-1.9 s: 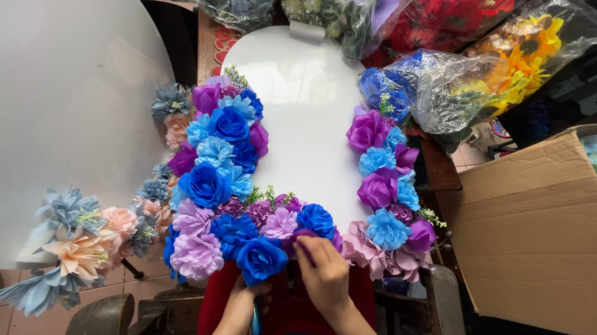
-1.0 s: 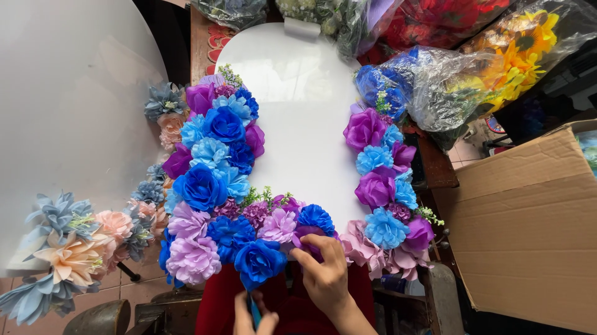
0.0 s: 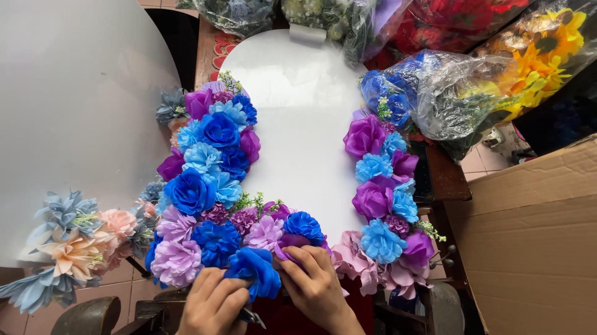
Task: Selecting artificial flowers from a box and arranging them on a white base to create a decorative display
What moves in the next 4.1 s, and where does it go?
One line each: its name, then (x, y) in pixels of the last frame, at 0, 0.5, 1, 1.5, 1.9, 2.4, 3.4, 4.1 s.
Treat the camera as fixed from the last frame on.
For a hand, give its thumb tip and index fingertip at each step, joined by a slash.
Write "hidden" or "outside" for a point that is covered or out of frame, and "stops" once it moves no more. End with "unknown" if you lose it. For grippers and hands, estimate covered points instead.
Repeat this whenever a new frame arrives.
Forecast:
teal-handled cutting pliers: (248, 315) (275, 278) (259, 284) (273, 282) (255, 284) (251, 279) (228, 277) (223, 282)
purple artificial rose: (293, 248) (294, 246) (293, 251) (296, 250) (298, 264) (296, 262) (300, 253) (295, 258)
royal blue artificial rose: (254, 271) (266, 257) (262, 261) (267, 260) (265, 266) (265, 268) (270, 267) (259, 269)
left hand: (243, 303)/(247, 295) (259, 272)/(270, 261) (247, 291)/(259, 269) (255, 281)/(269, 265) (249, 295)/(258, 266) (257, 286)/(257, 258) (233, 286)/(232, 245) (232, 298)/(222, 232)
right hand: (278, 266)/(281, 260) (290, 272)/(283, 258) (284, 269)/(282, 254) (287, 270)/(285, 259) (284, 310)/(307, 268) (280, 287)/(289, 263) (256, 288)/(255, 268) (321, 260)/(325, 248)

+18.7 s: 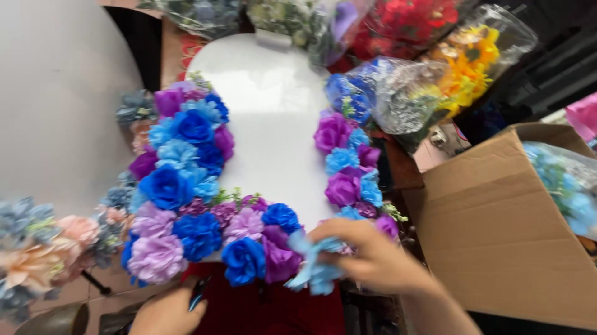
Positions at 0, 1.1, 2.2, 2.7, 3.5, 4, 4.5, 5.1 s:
teal-handled cutting pliers: (197, 294) (196, 284) (192, 299) (176, 299) (135, 279) (136, 281) (135, 276) (135, 283)
light blue artificial flower: (315, 263) (189, 268) (177, 280) (179, 282) (147, 295) (133, 305) (208, 269) (144, 259)
lavender ruffled artificial flower: (156, 258) (156, 258) (156, 258) (156, 258) (156, 258) (143, 256) (229, 223) (237, 230)
left hand: (205, 300)/(197, 284) (197, 292)/(192, 280) (202, 311)/(206, 300) (152, 269)/(153, 261) (143, 241)/(146, 230) (149, 245)/(150, 234) (148, 244)/(149, 234) (144, 244)/(149, 235)
right hand: (325, 256)/(311, 241) (210, 252)/(206, 257) (205, 268)/(184, 257) (204, 267)/(187, 262) (177, 284)/(161, 275) (157, 287)/(145, 281) (220, 261)/(224, 247) (162, 247)/(168, 243)

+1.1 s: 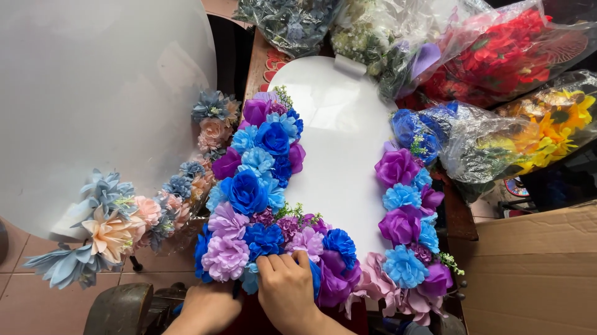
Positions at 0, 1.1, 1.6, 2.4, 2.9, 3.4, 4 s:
teal-handled cutting pliers: (236, 289) (233, 304) (226, 302) (196, 275) (195, 277) (196, 272) (196, 279)
light blue artificial flower: (250, 277) (238, 287) (242, 290) (215, 297) (208, 306) (270, 284) (215, 261)
lavender ruffled artificial flower: (225, 258) (225, 258) (225, 258) (225, 258) (218, 259) (293, 242) (299, 250)
left hand: (237, 297)/(232, 284) (241, 319)/(245, 308) (210, 269)/(211, 260) (209, 240)/(212, 231) (213, 245)/(214, 235) stops
right hand: (268, 265)/(264, 270) (261, 280)/(245, 265) (262, 280)/(249, 271) (238, 291)/(227, 280) (226, 292)/(218, 284) (280, 278)/(283, 264) (229, 252)/(234, 248)

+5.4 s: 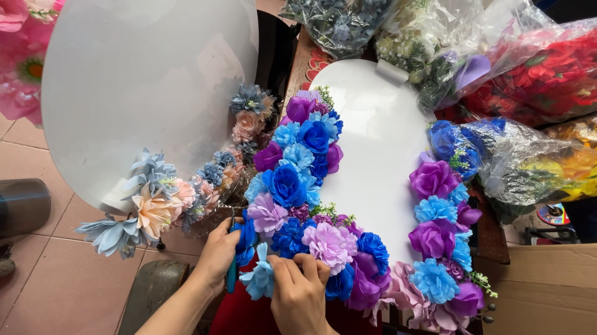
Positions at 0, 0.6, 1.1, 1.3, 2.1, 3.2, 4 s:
teal-handled cutting pliers: (231, 261) (232, 263) (233, 261) (231, 263) (229, 261) (215, 235) (314, 292)
light blue artificial flower: (258, 275) (257, 253) (261, 248) (253, 252) (265, 249) stops
lavender ruffled artificial flower: (329, 246) (336, 248) (339, 250) (335, 247) (333, 243) (292, 322) (377, 305)
left hand: (247, 230)/(250, 222) (247, 230)/(253, 224) (247, 231)/(253, 221) (246, 232)/(252, 223) (239, 222)/(239, 220) (231, 224)/(228, 217) (306, 295)/(324, 278)
right hand: (274, 266)/(269, 258) (261, 243)/(271, 229) (271, 244)/(273, 247) (266, 247)/(270, 245) (302, 253)/(312, 234) (302, 319)/(300, 306) (382, 305)/(384, 292)

